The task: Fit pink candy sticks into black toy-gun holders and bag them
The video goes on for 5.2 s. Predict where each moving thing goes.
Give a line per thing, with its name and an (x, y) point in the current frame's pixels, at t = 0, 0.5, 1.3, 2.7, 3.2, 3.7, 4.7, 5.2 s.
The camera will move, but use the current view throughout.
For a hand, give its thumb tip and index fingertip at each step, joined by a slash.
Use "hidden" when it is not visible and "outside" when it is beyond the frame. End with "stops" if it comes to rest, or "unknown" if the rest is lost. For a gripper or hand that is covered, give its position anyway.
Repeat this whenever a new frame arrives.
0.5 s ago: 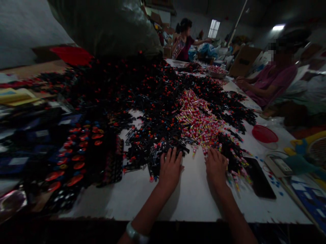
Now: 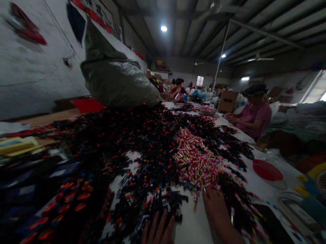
bunch of black toy-gun holders: (160, 207) (161, 210) (161, 215) (160, 215) hidden hidden hidden hidden
right hand: (212, 200)/(203, 194) (212, 196)/(206, 190) (203, 207)/(197, 201) (189, 200)/(189, 200) (173, 205)/(176, 203) (192, 233)/(187, 236) outside outside

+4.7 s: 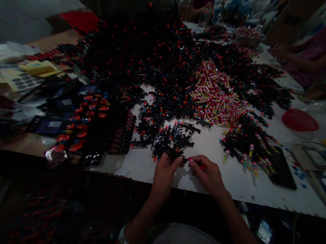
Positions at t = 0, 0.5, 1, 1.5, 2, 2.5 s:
black toy-gun holder: (176, 157) (176, 157) (216, 134) hidden hidden hidden
pink candy stick: (193, 161) (193, 159) (231, 149) hidden hidden hidden
black toy-gun holder: hidden hidden hidden (181, 144) (175, 157) (178, 158)
left hand: (182, 157)/(180, 153) (184, 156)/(179, 154) (187, 157)/(184, 152) (186, 154)/(187, 153) (184, 155)/(186, 156) (185, 157)/(187, 162)
right hand: (191, 164)/(190, 162) (191, 162)/(190, 160) (223, 151)/(225, 142) (195, 150)/(188, 146) (197, 158)/(193, 153) (194, 160)/(193, 159)

